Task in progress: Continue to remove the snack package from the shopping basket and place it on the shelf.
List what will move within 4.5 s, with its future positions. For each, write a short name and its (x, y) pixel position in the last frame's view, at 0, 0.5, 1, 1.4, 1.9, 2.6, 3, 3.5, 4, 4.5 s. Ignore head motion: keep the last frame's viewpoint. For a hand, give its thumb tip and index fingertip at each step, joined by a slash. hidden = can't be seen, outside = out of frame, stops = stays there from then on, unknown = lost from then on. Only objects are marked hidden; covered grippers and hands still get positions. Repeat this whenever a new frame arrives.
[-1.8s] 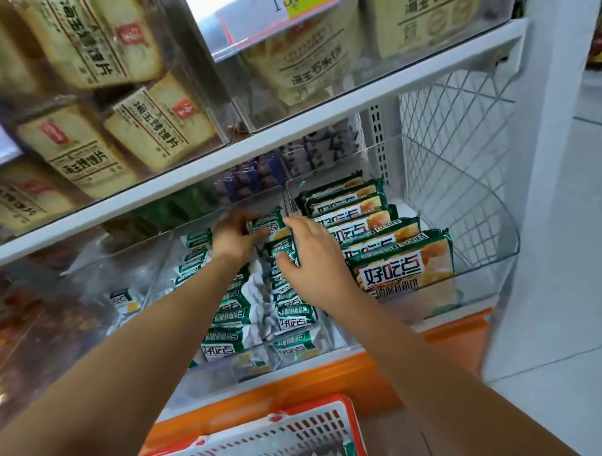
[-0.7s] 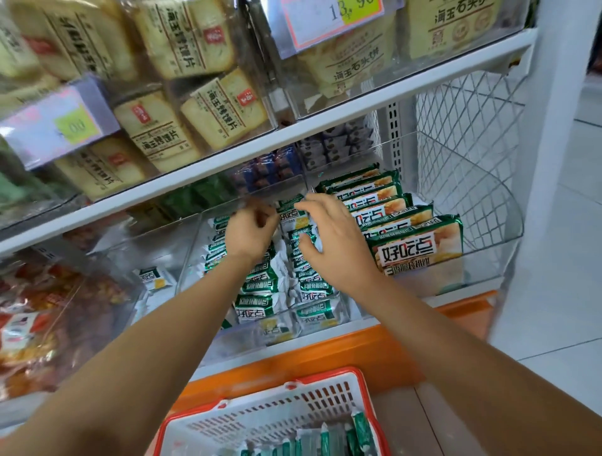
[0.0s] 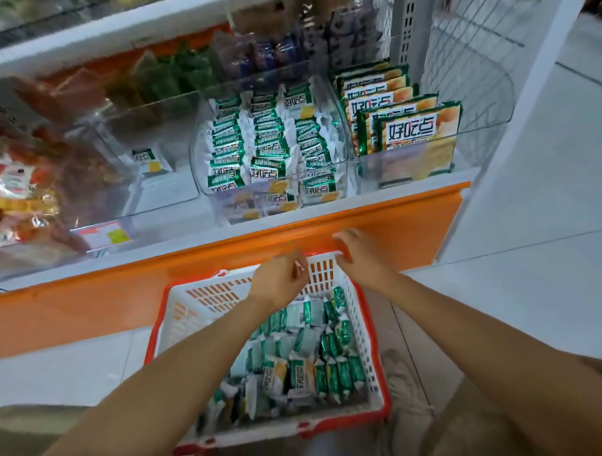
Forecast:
green and white snack packet: (294, 315) (294, 315) (302, 321) (297, 284) (295, 209) (302, 90) (300, 90) (297, 107) stops
left hand: (307, 267)/(307, 269) (305, 327)/(300, 318) (299, 312)/(297, 317) (292, 276)/(302, 283) (289, 204)/(295, 210) (299, 90)/(290, 79) (296, 88)/(282, 79) (299, 109)/(286, 96) (303, 106)/(291, 96) (297, 125)/(305, 120)
right hand: (336, 253)/(332, 234) (328, 264)/(329, 246) (326, 267)/(320, 252) (303, 286)/(292, 266) (304, 203)/(305, 186) (331, 96)/(337, 72) (318, 107)/(329, 75) (318, 111)/(327, 81) (322, 109)/(323, 88) (335, 168)/(322, 169)

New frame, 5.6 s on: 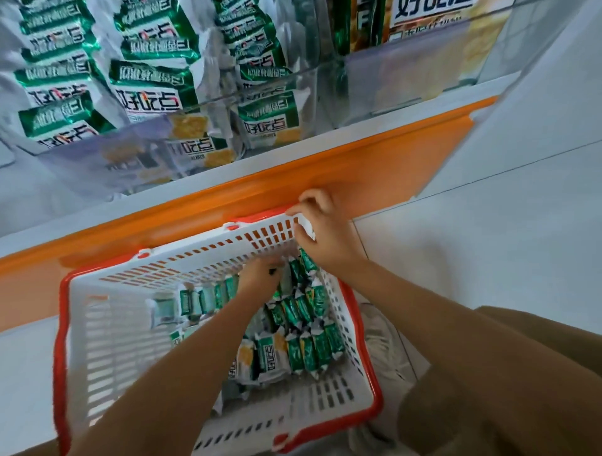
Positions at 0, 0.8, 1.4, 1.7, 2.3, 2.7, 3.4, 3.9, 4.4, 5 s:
green and white snack packet: (285, 275) (268, 243) (234, 177) outside outside outside outside stops
left hand: (278, 267)/(282, 259) (242, 245)/(252, 243) (228, 189)/(208, 173) outside outside outside outside (218, 132)/(208, 143) (270, 259)/(270, 263) (303, 249)/(297, 249)
right hand: (296, 224)/(292, 217) (276, 253)/(259, 225) (231, 179)/(224, 144) outside outside outside outside (300, 168)/(286, 161) (305, 216)/(296, 195) (305, 225)/(300, 210)

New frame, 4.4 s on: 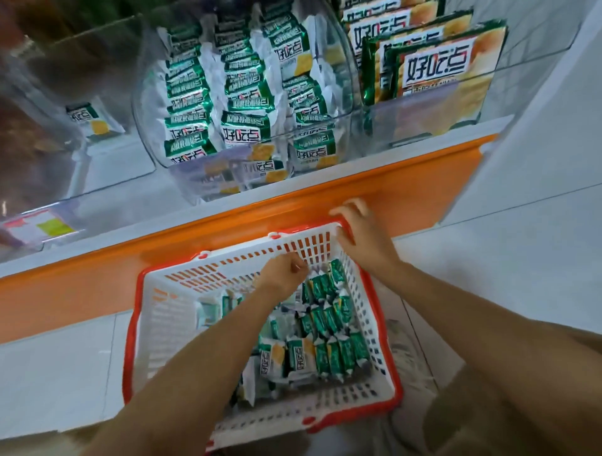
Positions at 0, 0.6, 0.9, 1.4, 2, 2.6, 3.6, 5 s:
green and white snack packet: hidden (332, 274) (322, 270) (318, 249) (296, 145) (290, 16) (299, 59) (299, 59)
left hand: (304, 265)/(304, 270) (333, 263)/(328, 264) (314, 264)/(308, 269) (304, 240)/(300, 243) (286, 158)/(272, 145) (287, 24)/(266, 13) (272, 28)/(269, 26) (289, 293)/(279, 292)
right hand: (336, 228)/(329, 210) (336, 237)/(332, 226) (336, 242)/(333, 231) (299, 260)/(297, 225) (309, 158)/(321, 137) (326, 41)/(328, 4) (326, 47)/(319, 31) (320, 238)/(320, 226)

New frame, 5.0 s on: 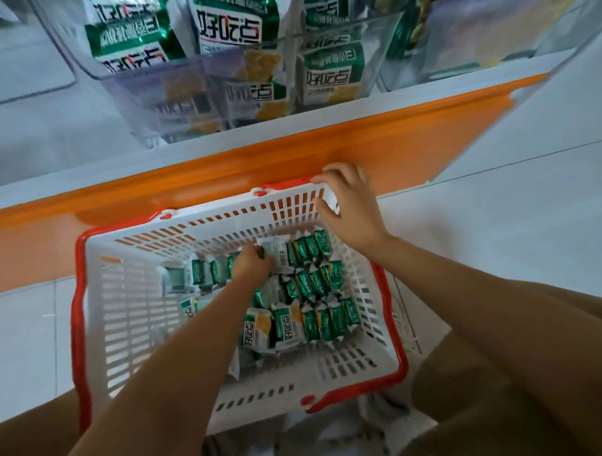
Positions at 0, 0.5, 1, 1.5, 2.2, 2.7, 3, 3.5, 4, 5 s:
green and white snack packet: (277, 254) (288, 257) (281, 230) (294, 231) (326, 113) outside outside outside outside outside
left hand: (271, 256)/(260, 254) (279, 255)/(278, 262) (264, 230)/(269, 236) (276, 219)/(282, 229) (316, 130)/(298, 100) outside outside outside outside (265, 279)/(258, 281)
right hand: (316, 196)/(316, 181) (317, 197)/(316, 185) (316, 224)/(286, 201) (307, 196)/(286, 196) (324, 134)/(323, 96) outside outside outside outside (317, 189)/(316, 179)

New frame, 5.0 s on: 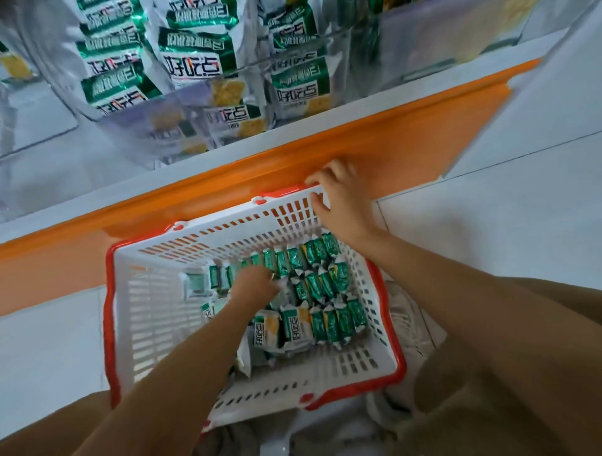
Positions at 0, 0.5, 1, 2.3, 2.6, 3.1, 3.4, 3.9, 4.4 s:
green and white snack packet: (278, 292) (276, 282) (272, 230) outside outside outside outside outside outside
left hand: (273, 282)/(267, 284) (269, 270)/(265, 272) (253, 210)/(251, 218) (273, 16)/(226, 51) outside outside outside outside (248, 250)/(245, 248)
right hand: (312, 194)/(312, 184) (314, 200)/(309, 187) (281, 254)/(260, 213) (321, 10)/outside outside (341, 12)/outside (344, 18)/outside (346, 61)/(325, 11) (303, 221)/(297, 185)

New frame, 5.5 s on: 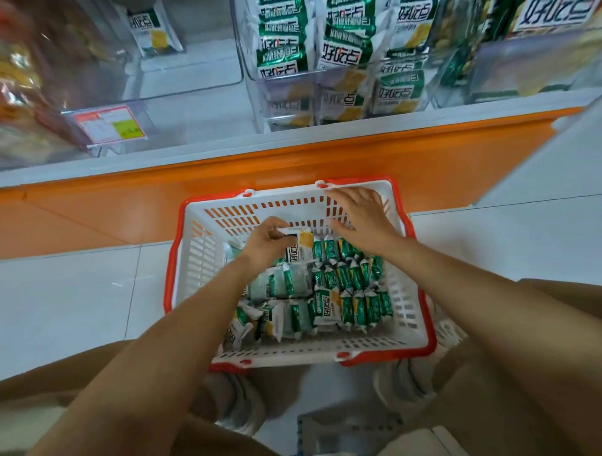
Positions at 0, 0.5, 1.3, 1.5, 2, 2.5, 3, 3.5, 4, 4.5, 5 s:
green and white snack packet: (298, 245) (335, 176) (438, 6) (427, 17) (417, 37) (425, 38) stops
green and white snack packet: (326, 306) (326, 306) (326, 306) (326, 306) (326, 306) (326, 306) (326, 306) (327, 307) (332, 271) (361, 187) (396, 109)
left hand: (295, 240)/(291, 232) (333, 199)/(328, 178) (441, 10)/outside (421, 18)/outside (414, 38)/(395, 15) (399, 30)/(390, 16) (337, 210)/(341, 216) (326, 294)/(315, 284) (323, 255)/(312, 256) (337, 163)/(330, 178) (387, 101)/(384, 101)
right hand: (327, 219)/(325, 187) (347, 175)/(348, 159) (464, 34)/outside (453, 35)/outside (449, 47)/(449, 6) (445, 80)/(434, 45) (389, 185)/(392, 152) (375, 208)/(379, 185) (369, 211)/(372, 185) (355, 200)/(354, 170) (427, 137)/(419, 97)

